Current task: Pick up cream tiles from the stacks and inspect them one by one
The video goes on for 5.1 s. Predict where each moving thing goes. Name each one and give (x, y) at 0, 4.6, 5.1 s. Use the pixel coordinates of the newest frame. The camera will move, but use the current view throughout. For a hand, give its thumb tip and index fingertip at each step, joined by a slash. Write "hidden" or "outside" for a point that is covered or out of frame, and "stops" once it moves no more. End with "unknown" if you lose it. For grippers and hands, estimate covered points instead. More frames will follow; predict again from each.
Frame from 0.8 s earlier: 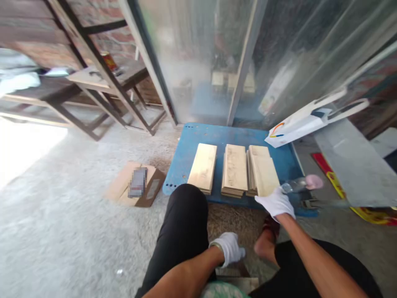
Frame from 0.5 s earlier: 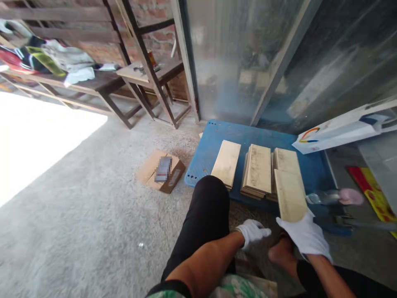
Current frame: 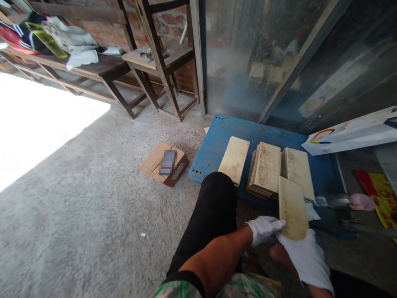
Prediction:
right hand: (280, 231)/(295, 229) (317, 190)/(312, 196) (312, 185)/(309, 191)

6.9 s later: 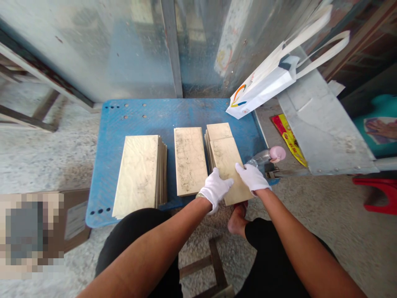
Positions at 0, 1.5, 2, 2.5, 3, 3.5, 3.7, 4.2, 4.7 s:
cream rectangular tile: (231, 170) (247, 203) (269, 253) (233, 223) (225, 206) (225, 202) stops
right hand: (237, 164)/(241, 172) (268, 178)/(264, 170) (283, 264)/(274, 245) (242, 225)/(240, 221) (237, 207)/(236, 204) (237, 203)/(236, 202) (239, 202)/(237, 201) (243, 199)/(242, 198) (243, 199)/(242, 197)

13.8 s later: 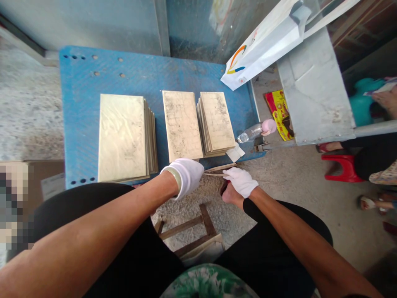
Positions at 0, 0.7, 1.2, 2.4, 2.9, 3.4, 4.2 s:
cream rectangular tile: (215, 174) (216, 172) (228, 166) stops
cream rectangular tile: (218, 121) (218, 121) (218, 121) (221, 134) (224, 133) (224, 134) (252, 167)
left hand: (199, 183)/(197, 176) (201, 183)/(200, 178) (223, 161)/(216, 151) (228, 169)/(230, 162) (232, 159)/(232, 154) (219, 121)/(223, 119) (245, 183)/(247, 184)
right hand: (226, 177)/(223, 175) (225, 174)/(223, 172) (236, 144)/(238, 140) (233, 149)/(232, 153) (238, 144)/(238, 138) (251, 140)/(240, 146) (259, 171)/(250, 166)

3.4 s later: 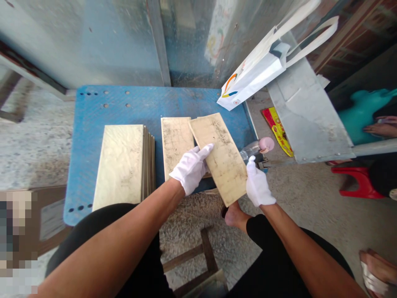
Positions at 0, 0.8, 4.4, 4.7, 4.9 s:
cream rectangular tile: (219, 158) (244, 199) (225, 193) stops
cream rectangular tile: (210, 120) (210, 120) (221, 151) (222, 154) (227, 168)
left hand: (213, 146)/(217, 144) (242, 213)/(245, 212) (232, 182)/(229, 174) (222, 162)/(225, 166) (219, 160)/(225, 162)
right hand: (247, 161)/(238, 167) (256, 198)/(246, 192) (239, 162)/(237, 165) (244, 163)/(243, 166) (252, 181)/(248, 185)

